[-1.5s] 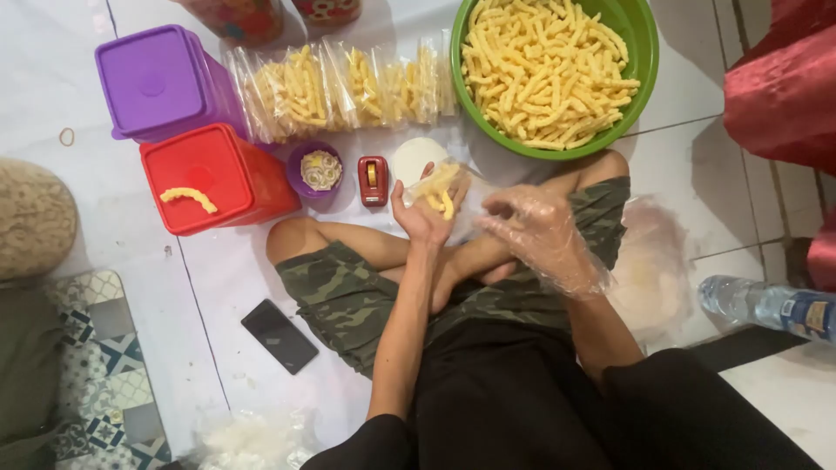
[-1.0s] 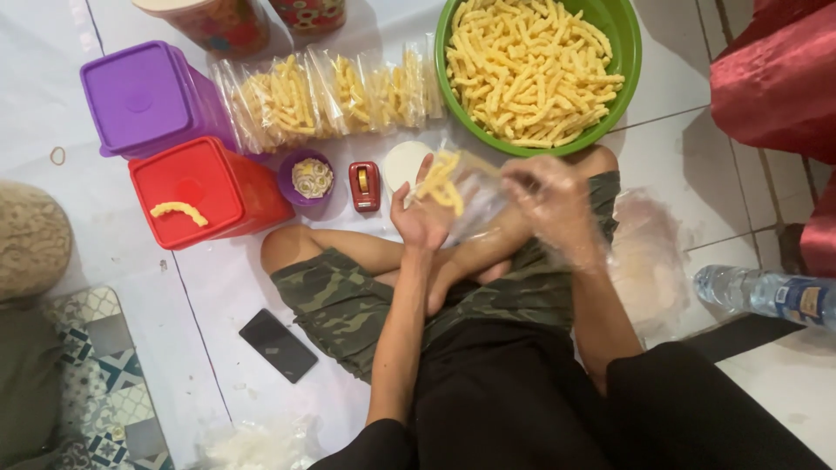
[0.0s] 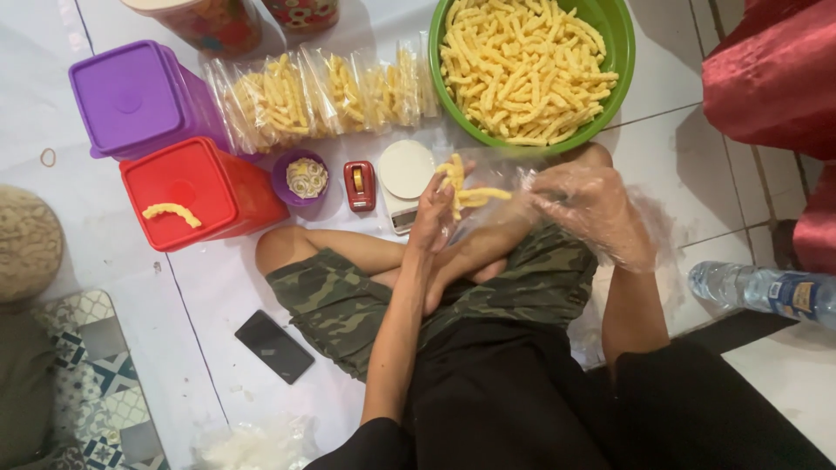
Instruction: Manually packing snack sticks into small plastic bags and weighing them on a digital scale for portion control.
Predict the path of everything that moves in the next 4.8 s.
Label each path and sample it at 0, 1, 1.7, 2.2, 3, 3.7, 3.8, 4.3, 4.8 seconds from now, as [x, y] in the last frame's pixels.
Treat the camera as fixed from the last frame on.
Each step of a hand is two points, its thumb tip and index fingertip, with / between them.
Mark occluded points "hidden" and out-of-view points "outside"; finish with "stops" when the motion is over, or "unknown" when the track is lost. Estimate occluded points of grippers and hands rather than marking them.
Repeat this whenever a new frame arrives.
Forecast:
clear plastic bag of snack sticks: [481, 189] [490, 197] [478, 208] [449, 204] [412, 213] [415, 199] [419, 199] stops
left hand: [451, 185]/[452, 162] [470, 202]/[463, 166] [444, 180]/[469, 168] [410, 182]/[428, 177] [386, 190]/[402, 187] [385, 188]/[412, 182] [389, 188]/[417, 182] stops
right hand: [528, 197]/[530, 188] [518, 208]/[506, 185] [486, 234]/[470, 175] [514, 207]/[494, 180] [563, 119]/[573, 104] [506, 173]/[511, 169] [571, 124]/[575, 116] [616, 82]/[610, 73] [599, 86]/[597, 74]

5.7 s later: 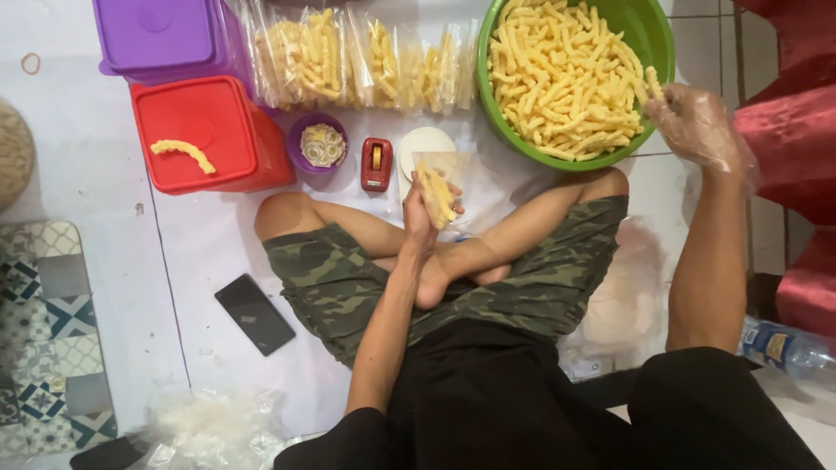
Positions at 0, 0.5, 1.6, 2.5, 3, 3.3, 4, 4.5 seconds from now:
yellow snack stick: [654, 85] [478, 180] hidden hidden hidden hidden hidden hidden
yellow snack stick: hidden hidden hidden hidden [567, 152] [459, 179] hidden hidden
right hand: [654, 108]/[654, 109] [495, 208]/[487, 185] [577, 173]/[574, 152] [581, 112]/[580, 91] [589, 144]/[591, 137] [499, 200]/[496, 174] [556, 96]/[544, 90] [562, 157]/[557, 136]

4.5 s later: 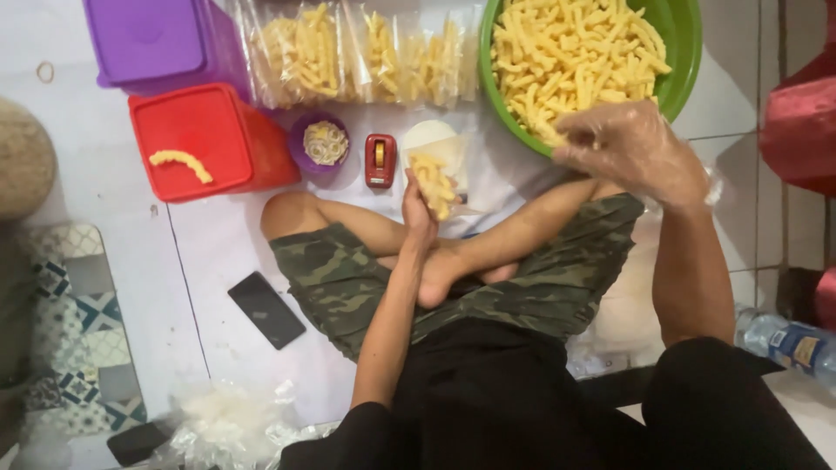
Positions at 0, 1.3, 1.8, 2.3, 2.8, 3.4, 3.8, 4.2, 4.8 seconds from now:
right hand: [566, 152]/[561, 128] [584, 62]/[588, 59] [512, 192]/[509, 182] [478, 236]/[470, 221] [544, 164]/[535, 151] [561, 127]/[572, 106] [490, 193]/[495, 172] [604, 136]/[603, 123] [592, 134]/[594, 126]

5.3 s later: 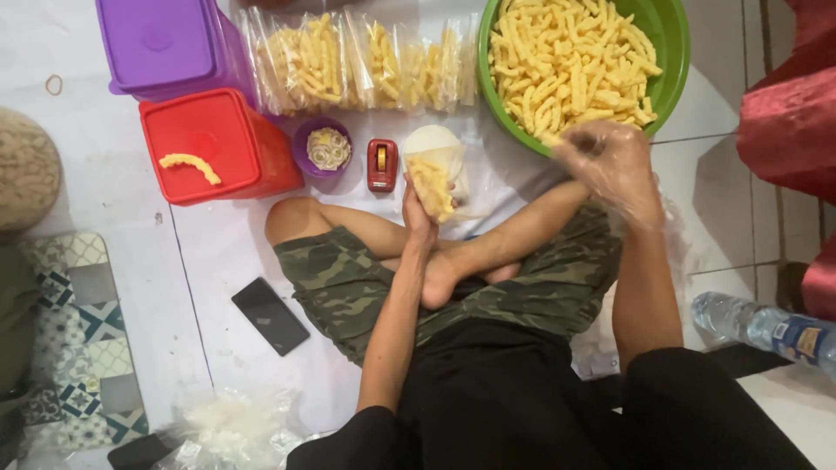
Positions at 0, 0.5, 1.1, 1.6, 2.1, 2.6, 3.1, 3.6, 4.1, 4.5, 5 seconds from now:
clear plastic bag of snack sticks: [434, 184] [441, 187] [446, 187] [444, 160] [440, 161] [440, 161] [440, 161] [428, 187] [428, 206] [428, 206] [420, 202]
left hand: [404, 175]/[428, 170] [400, 175]/[419, 164] [447, 182]/[436, 166] [360, 182]/[358, 173] [338, 190]/[345, 180] [338, 192]/[344, 183] [341, 189]/[346, 181] [429, 199]/[396, 174] [443, 221]/[427, 191] [443, 218]/[427, 192] [424, 205]/[412, 177]
right hand: [554, 154]/[562, 143] [477, 220]/[478, 197] [474, 220]/[501, 154] [471, 167]/[481, 164] [512, 165]/[490, 176] [545, 158]/[528, 169] [483, 172]/[495, 163] [452, 199]/[450, 191] [461, 224]/[437, 180] [459, 222]/[450, 204] [597, 148]/[646, 106]

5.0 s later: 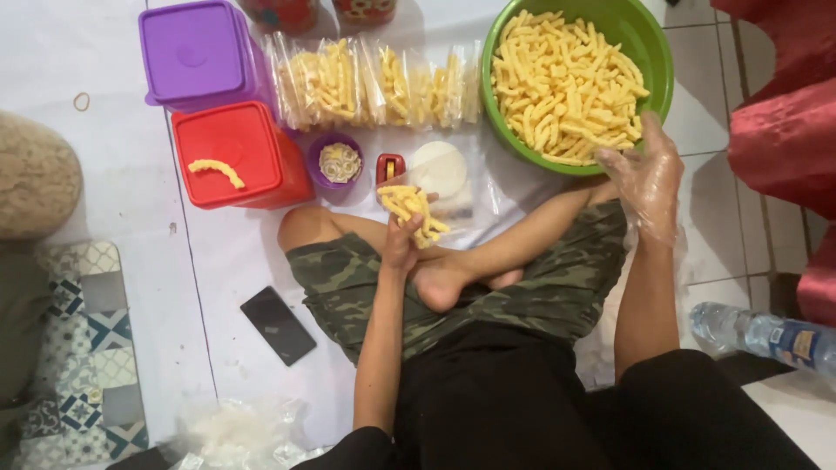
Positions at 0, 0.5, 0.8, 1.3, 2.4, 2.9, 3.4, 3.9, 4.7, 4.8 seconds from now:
clear plastic bag of snack sticks: [418, 211] [425, 206] [435, 172] [435, 166] [435, 166] [426, 182] [427, 196] [431, 202] [422, 190] [421, 189]
yellow snack stick: hidden hidden hidden hidden hidden hidden hidden hidden [576, 157] [598, 134]
left hand: [422, 213]/[411, 188] [417, 209]/[415, 196] [375, 196]/[375, 185] [372, 200]/[381, 188] [385, 198]/[382, 191] [402, 202]/[402, 189] [437, 225]/[423, 196] [448, 231]/[434, 203] [417, 215]/[414, 194] [417, 216]/[413, 193]
right hand: [583, 154]/[625, 116] [456, 203]/[465, 195] [458, 156]/[463, 154] [489, 174]/[496, 174] [497, 191]/[505, 188] [457, 204]/[457, 201] [448, 215]/[447, 201] [441, 220]/[449, 211] [571, 172]/[586, 167] [597, 148]/[608, 138]

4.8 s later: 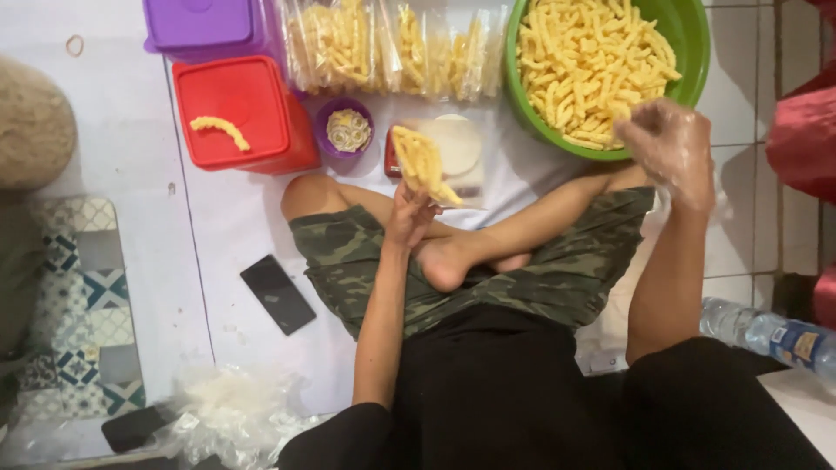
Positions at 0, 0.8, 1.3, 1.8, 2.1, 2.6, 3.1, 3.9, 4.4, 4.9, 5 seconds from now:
clear plastic bag of snack sticks: [428, 164] [458, 146] [462, 149] [453, 150] [453, 150] [453, 150] [453, 150] [453, 150] [453, 150] [456, 148] [463, 154]
left hand: [424, 192]/[421, 168] [425, 179]/[417, 163] [428, 186]/[405, 171] [430, 192]/[405, 172] [428, 194]/[404, 173] [434, 197]/[406, 174] [432, 197]/[406, 177] [417, 191]/[389, 168] [402, 175]/[381, 153] [406, 170]/[386, 145] [412, 167]/[396, 144]
right hand: [621, 130]/[633, 120] [503, 170]/[506, 170] [500, 150]/[501, 148] [509, 173]/[534, 159] [528, 196]/[551, 196] [457, 226]/[458, 216] [454, 216]/[459, 211] [459, 218]/[459, 216] [516, 175]/[527, 170] [497, 160]/[505, 160] [488, 164]/[495, 162]

